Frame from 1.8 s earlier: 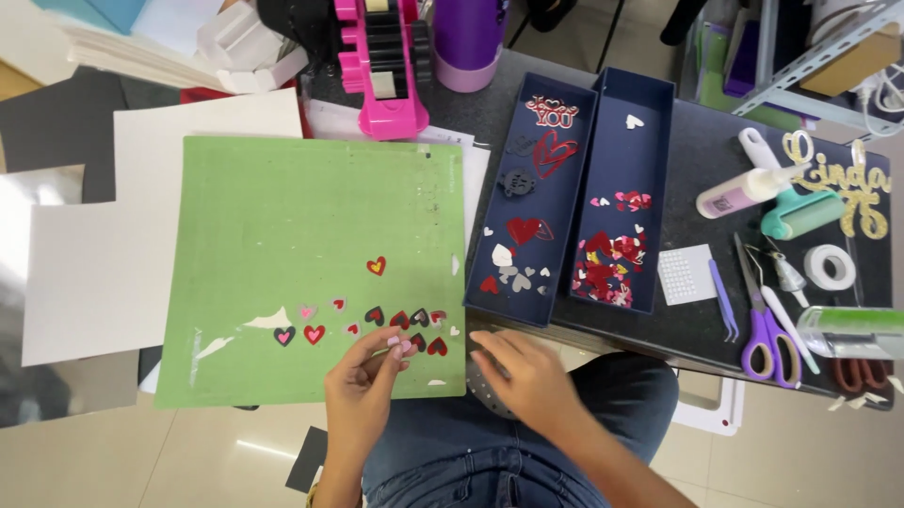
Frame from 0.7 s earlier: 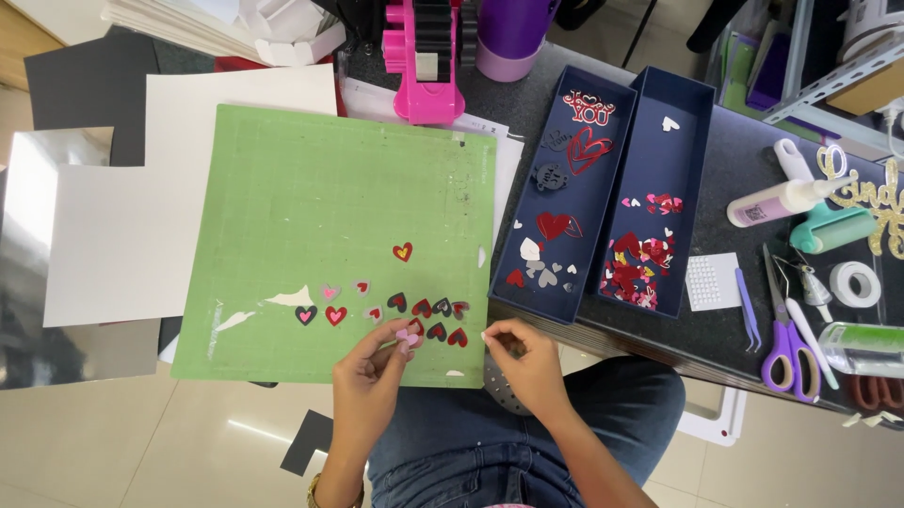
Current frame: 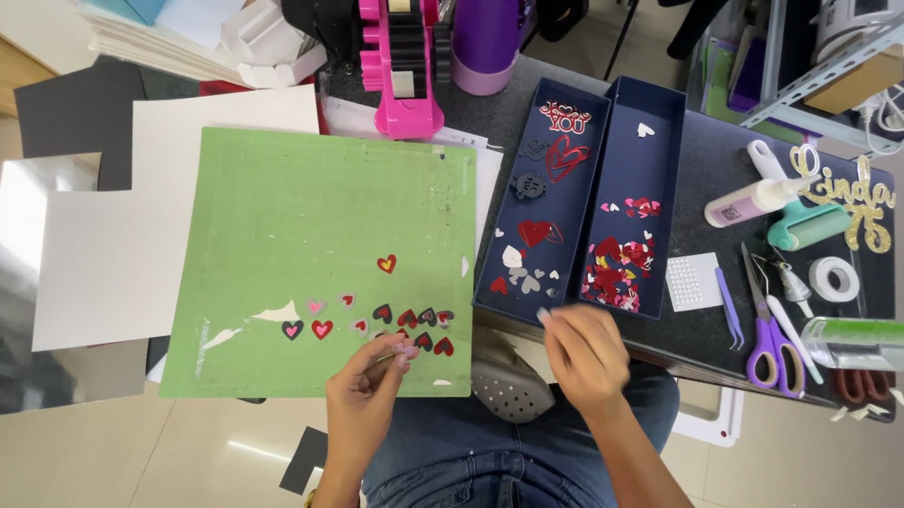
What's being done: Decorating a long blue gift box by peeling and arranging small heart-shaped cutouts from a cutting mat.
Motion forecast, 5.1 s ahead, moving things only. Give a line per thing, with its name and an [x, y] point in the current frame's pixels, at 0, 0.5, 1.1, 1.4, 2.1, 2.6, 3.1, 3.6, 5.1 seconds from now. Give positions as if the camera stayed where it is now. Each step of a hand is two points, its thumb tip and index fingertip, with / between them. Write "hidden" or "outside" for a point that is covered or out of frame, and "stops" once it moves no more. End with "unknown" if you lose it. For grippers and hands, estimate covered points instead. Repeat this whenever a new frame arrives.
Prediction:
silver heart cutout: [405, 350] [417, 348] [421, 351] [421, 352] [603, 358] [692, 329] [696, 347] stops
tiny gold heart cutout with white backing: [600, 261] [600, 261] [598, 261] [606, 268] [668, 350] [708, 387] [761, 434] [675, 404] hidden
purple tweezers: [729, 306] [729, 306] [729, 306] [729, 306] [729, 306] [729, 306] [729, 306] [729, 306] [749, 328]
left hand: [403, 360]/[405, 342] [409, 355]/[415, 338] [412, 361]/[418, 343] [413, 360]/[419, 342] [595, 362]/[600, 357] [670, 346]/[688, 340] [761, 451]/[764, 428] [673, 408]/[676, 398] [749, 278]/[743, 272]
right hand: [546, 314]/[545, 318] [615, 275]/[618, 261] [601, 268]/[604, 262] [608, 272]/[607, 270] [670, 355]/[670, 339] [718, 439]/[722, 436] [753, 436]/[755, 442] [727, 432]/[740, 419] [732, 322]/[740, 321]

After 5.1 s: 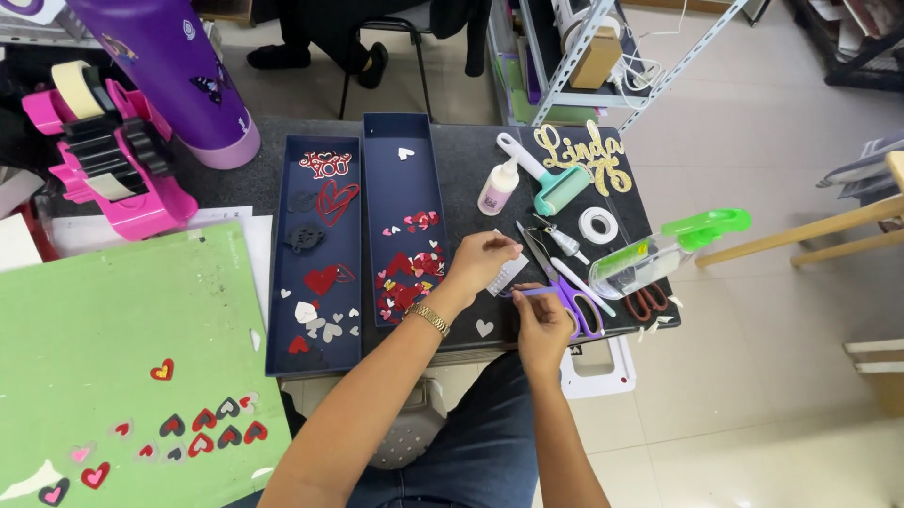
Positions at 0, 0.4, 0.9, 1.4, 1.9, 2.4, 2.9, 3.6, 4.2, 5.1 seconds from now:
tiny gold heart cutout with white backing: hidden hidden hidden [592, 396] [605, 466] [621, 483] [605, 479] [595, 477] [584, 453] [432, 326]
purple tweezers: [533, 292] [534, 294] [553, 304] [715, 434] [731, 487] outside outside outside [710, 485] [572, 266]
left hand: [522, 249]/[520, 245] [523, 253]/[521, 248] [520, 249]/[517, 242] [594, 420]/[596, 385] [601, 488]/[608, 455] outside/[637, 503] [608, 495]/[606, 476] [597, 483]/[608, 468] [585, 468]/[593, 445] [433, 340]/[434, 323]
right hand: [516, 293]/[520, 290] [516, 297]/[521, 290] [538, 304]/[545, 295] [711, 436]/[713, 414] [718, 489]/[727, 459] [614, 466]/[636, 455] [609, 490]/[616, 500] [594, 471]/[609, 482] [598, 463]/[617, 453] [534, 302]/[538, 283]

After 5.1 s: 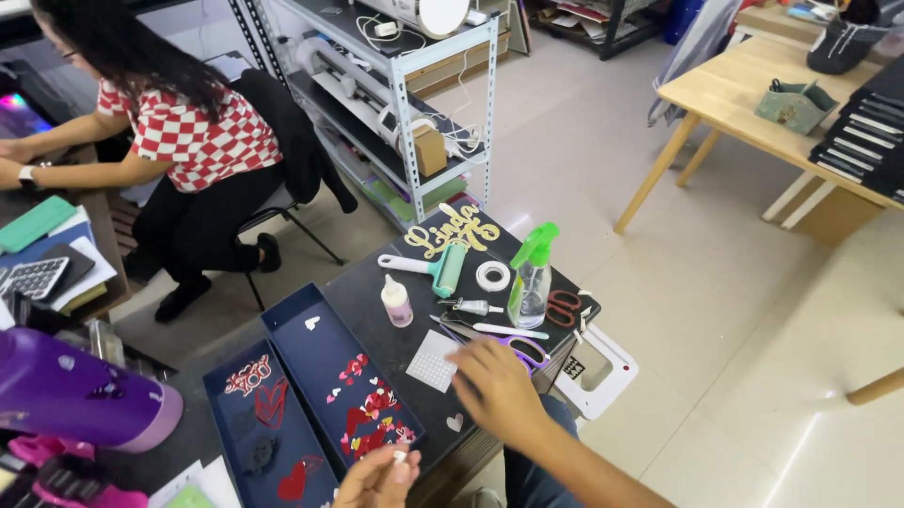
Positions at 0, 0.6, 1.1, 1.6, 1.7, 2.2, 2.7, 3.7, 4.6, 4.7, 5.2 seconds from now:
tiny gold heart cutout with white backing: [400, 456] hidden hidden hidden hidden [450, 484] hidden hidden [453, 496] [440, 494] [414, 505]
right hand: [458, 382]/[450, 365] [461, 453]/[457, 454] [477, 455]/[471, 450] [471, 459]/[469, 461] [469, 465]/[467, 460] [466, 482]/[455, 475] [463, 484]/[459, 487] [467, 480]/[463, 493] [505, 491]/outside outside [470, 355]/[481, 345]

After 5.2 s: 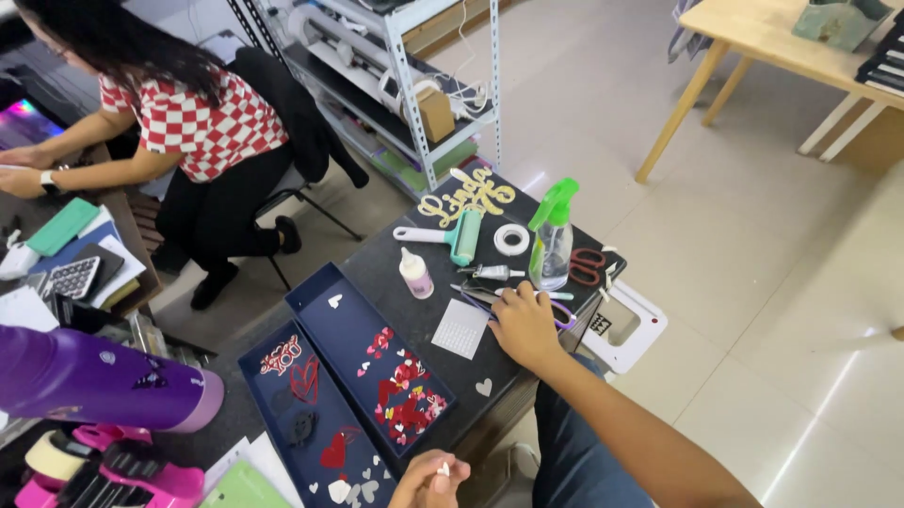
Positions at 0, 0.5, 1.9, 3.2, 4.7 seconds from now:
tiny gold heart cutout with white backing: [444, 468] [434, 454] [476, 450] [502, 438] [529, 457]
purple tweezers: [477, 302] [517, 308] [546, 401] [562, 394] [565, 400]
left hand: [445, 478]/[452, 462] [432, 460]/[438, 444] [479, 447]/[481, 440] [506, 476]/[469, 440] [529, 440]/[504, 426]
right hand: [489, 321]/[500, 310] [512, 324]/[513, 327] [537, 421]/[525, 410] [549, 414]/[539, 405] [554, 407]/[552, 410]

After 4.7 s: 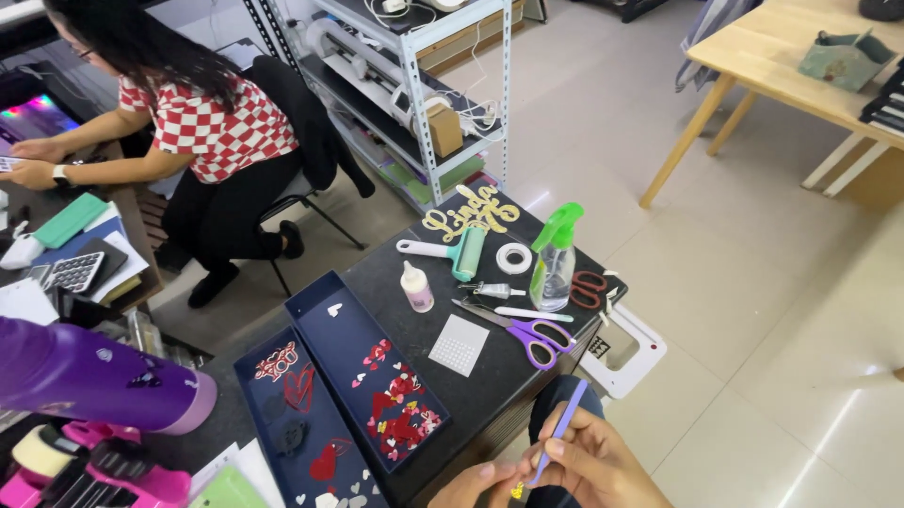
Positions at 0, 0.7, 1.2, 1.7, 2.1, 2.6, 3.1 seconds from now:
silver heart cutout: hidden hidden [511, 469] [504, 482] [505, 490] stops
purple tweezers: [557, 435] [547, 448] [571, 435] [576, 437] [580, 443] stops
left hand: [518, 473]/[493, 458] [517, 486]/[532, 465] [522, 489]/[499, 456] [518, 498]/[492, 475] [515, 502]/[488, 483] outside/[489, 488] [518, 503]/[486, 488]
right hand: [545, 440]/[544, 443] [536, 463]/[531, 460] [558, 451]/[550, 438] [558, 454]/[547, 441] [561, 460]/[552, 450] stops

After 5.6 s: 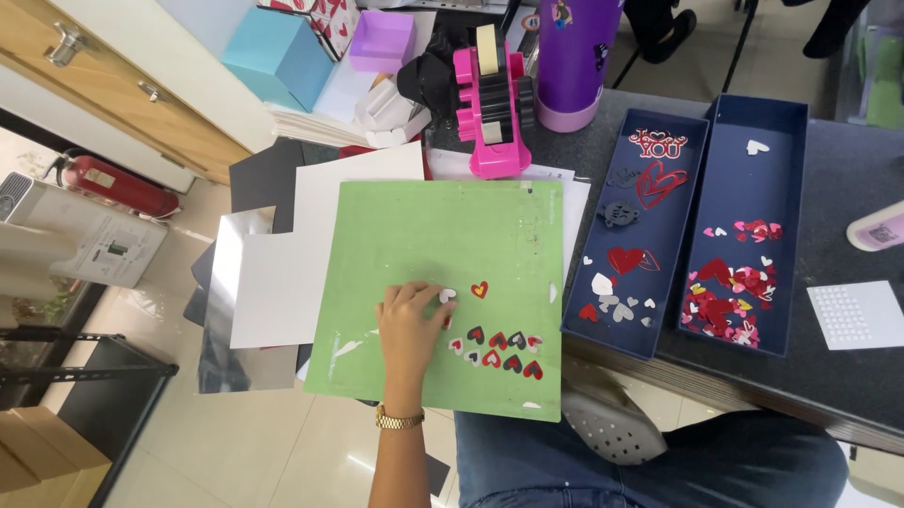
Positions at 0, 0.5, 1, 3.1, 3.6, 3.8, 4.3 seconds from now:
purple tweezers: hidden hidden outside outside outside outside [867, 358]
left hand: [452, 306]/[442, 293] [450, 293]/[446, 283] [508, 287]/[509, 275] unknown

